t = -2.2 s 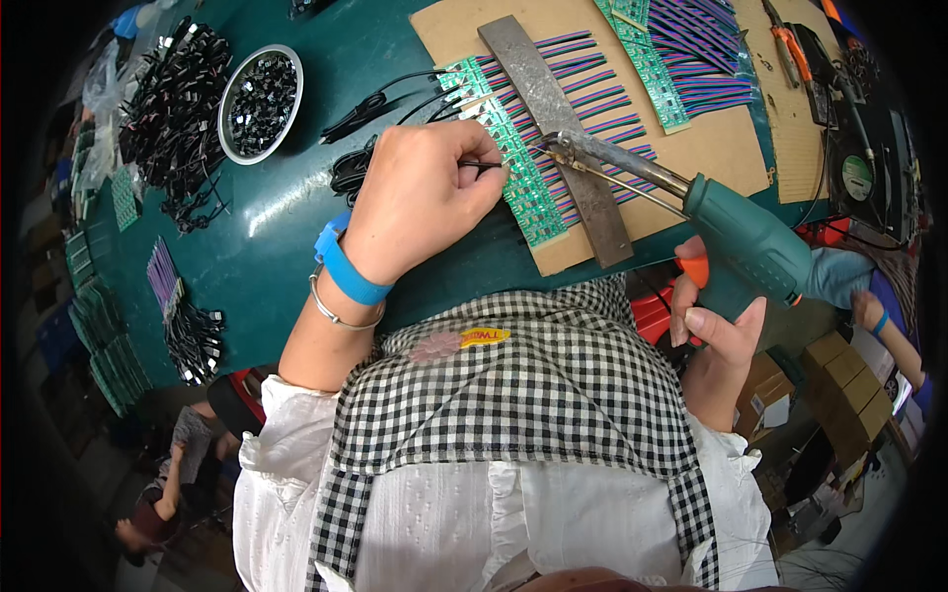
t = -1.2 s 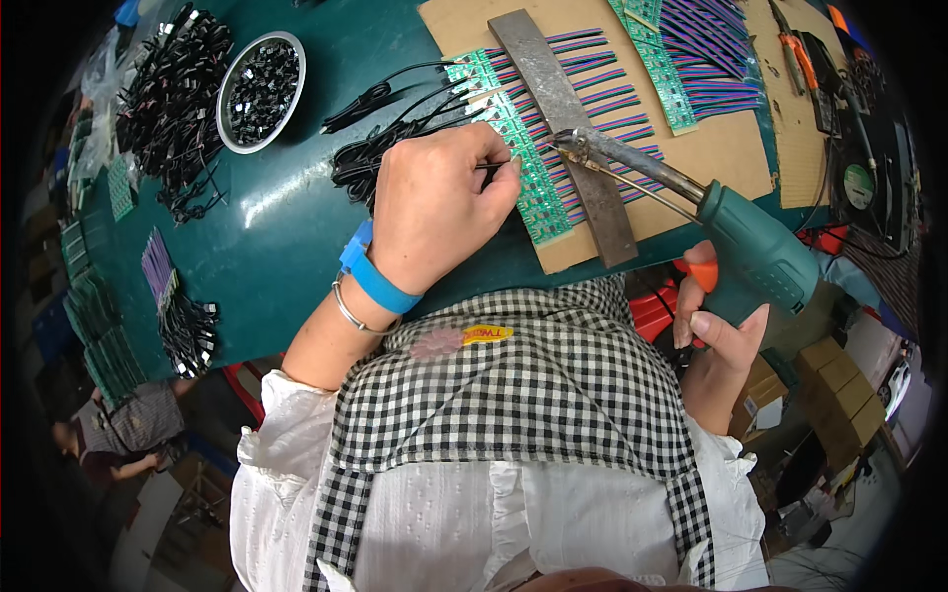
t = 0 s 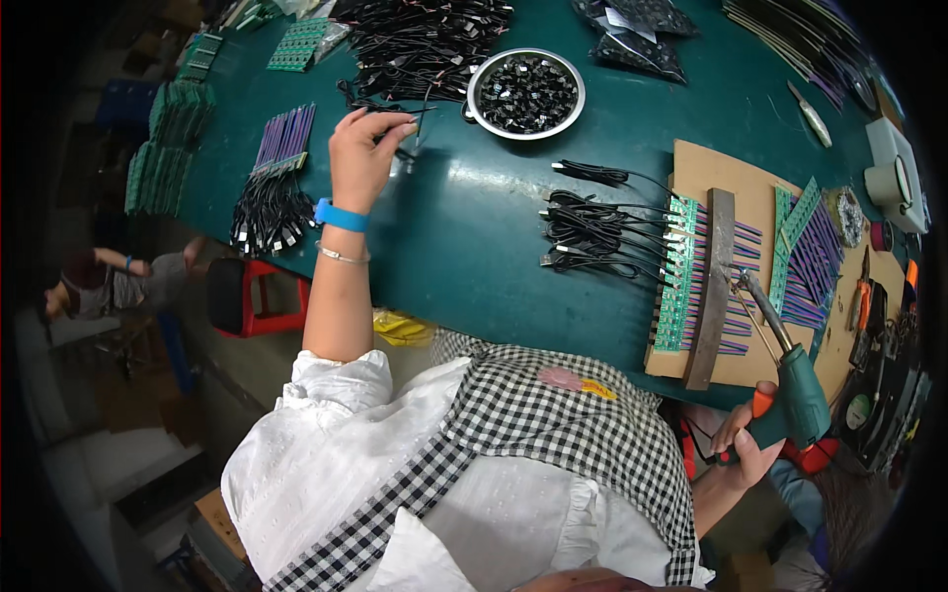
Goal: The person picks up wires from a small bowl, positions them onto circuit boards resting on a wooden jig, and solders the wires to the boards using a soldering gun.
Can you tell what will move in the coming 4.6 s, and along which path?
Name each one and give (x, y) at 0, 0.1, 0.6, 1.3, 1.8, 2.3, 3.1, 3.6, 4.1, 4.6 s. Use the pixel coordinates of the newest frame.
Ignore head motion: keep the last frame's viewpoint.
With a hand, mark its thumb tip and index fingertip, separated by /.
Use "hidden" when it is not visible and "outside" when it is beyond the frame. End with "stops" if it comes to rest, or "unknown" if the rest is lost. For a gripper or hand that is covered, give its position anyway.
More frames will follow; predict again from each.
green soldering gun: (797, 392) (798, 399) (784, 408) (770, 350) (781, 355) (765, 419) (765, 420) (763, 423) (752, 423) (763, 425)
black USB cable: (403, 152) (413, 183) (608, 253) (635, 327) (625, 288) (640, 276) (642, 275) (636, 278) (638, 282) (642, 284)
left hand: (414, 130)/(411, 120) (445, 124)/(444, 113) (650, 277)/(647, 275) (675, 357)/(673, 357) (663, 311)/(659, 308) (667, 287)/(660, 286) stops
right hand: (746, 430)/(767, 376) (744, 432)/(765, 380) (734, 442)/(758, 392) (703, 385)/(742, 339) (707, 377)/(739, 336) (713, 453)/(742, 406) (712, 450)/(739, 406) (713, 454)/(738, 412) (705, 453)/(727, 416) (713, 456)/(741, 412)

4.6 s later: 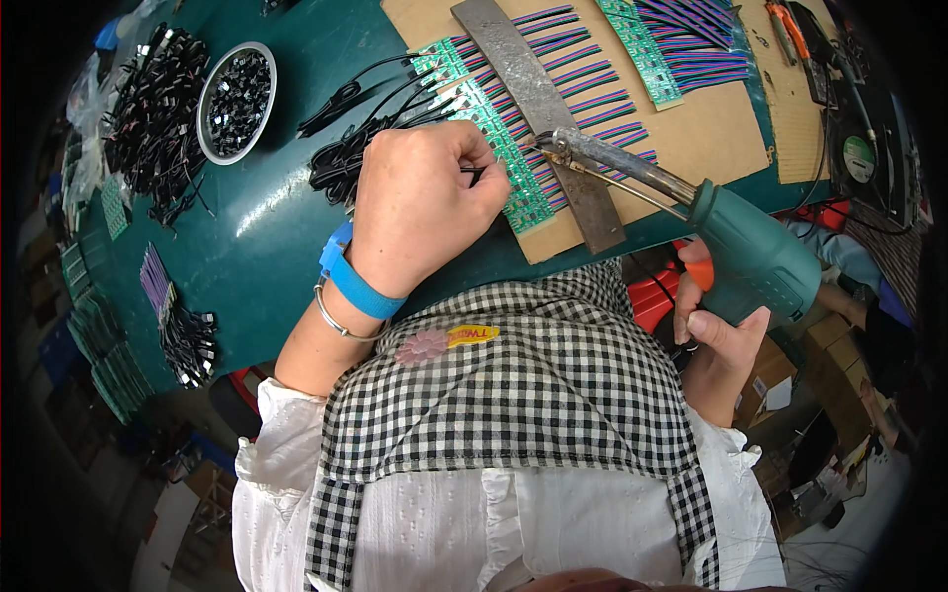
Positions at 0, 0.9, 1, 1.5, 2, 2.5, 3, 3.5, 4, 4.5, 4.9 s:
green soldering gun: (745, 244) (773, 198) (766, 188) (751, 169) (744, 166) (665, 101) (659, 94) (667, 92) (668, 99) (670, 98) (705, 146)
black USB cable: (471, 170) (408, 212) (408, 212) (408, 212) (408, 212) hidden hidden hidden hidden hidden hidden
black USB cable: hidden (190, 204) (185, 208) (166, 228) (229, 209) (327, 216) (452, 233) (457, 230) (467, 231) (457, 230) (435, 229)
left hand: (494, 163)/(480, 167) (212, 195)/(205, 195) (196, 204)/(190, 195) (155, 211)/(139, 204) (183, 161)/(193, 122) (532, 213)/(541, 205) (525, 220)/(528, 216) (530, 207)/(523, 207) (533, 210)/(522, 213) (528, 203)/(521, 207) (497, 207)/(492, 212)
right hand: (695, 316)/(705, 239) (716, 281)/(718, 194) (716, 279)/(716, 187) (704, 255)/(701, 179) (692, 252)/(687, 165) (578, 200)/(610, 114) (565, 201)/(586, 108) (567, 200)/(589, 108) (568, 201)/(596, 105) (569, 196)/(592, 104) (602, 238)/(632, 145)

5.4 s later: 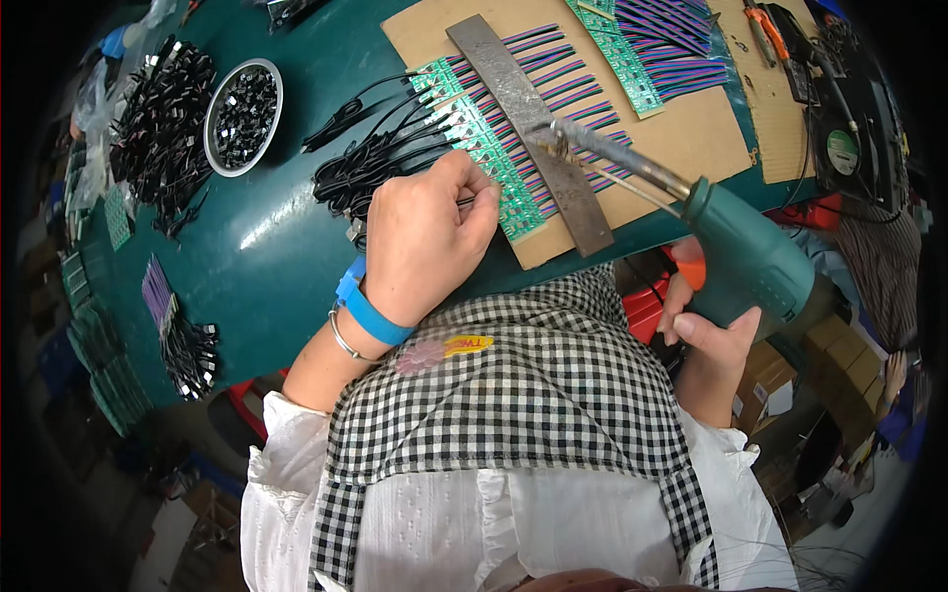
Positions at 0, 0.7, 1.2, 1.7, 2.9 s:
green soldering gun: (741, 244) (712, 251) (733, 248) (724, 259) (751, 220)
black USB cable: (464, 201) (466, 198) (466, 195) (465, 200) (431, 212)
left hand: (492, 188)/(478, 191) (493, 181)/(478, 188) (492, 179)/(477, 186) (497, 189)/(480, 192) (436, 227)/(431, 212)
right hand: (685, 320)/(706, 233) (667, 322)/(674, 260) (688, 316)/(691, 246) (680, 328)/(684, 262) (703, 301)/(699, 212)

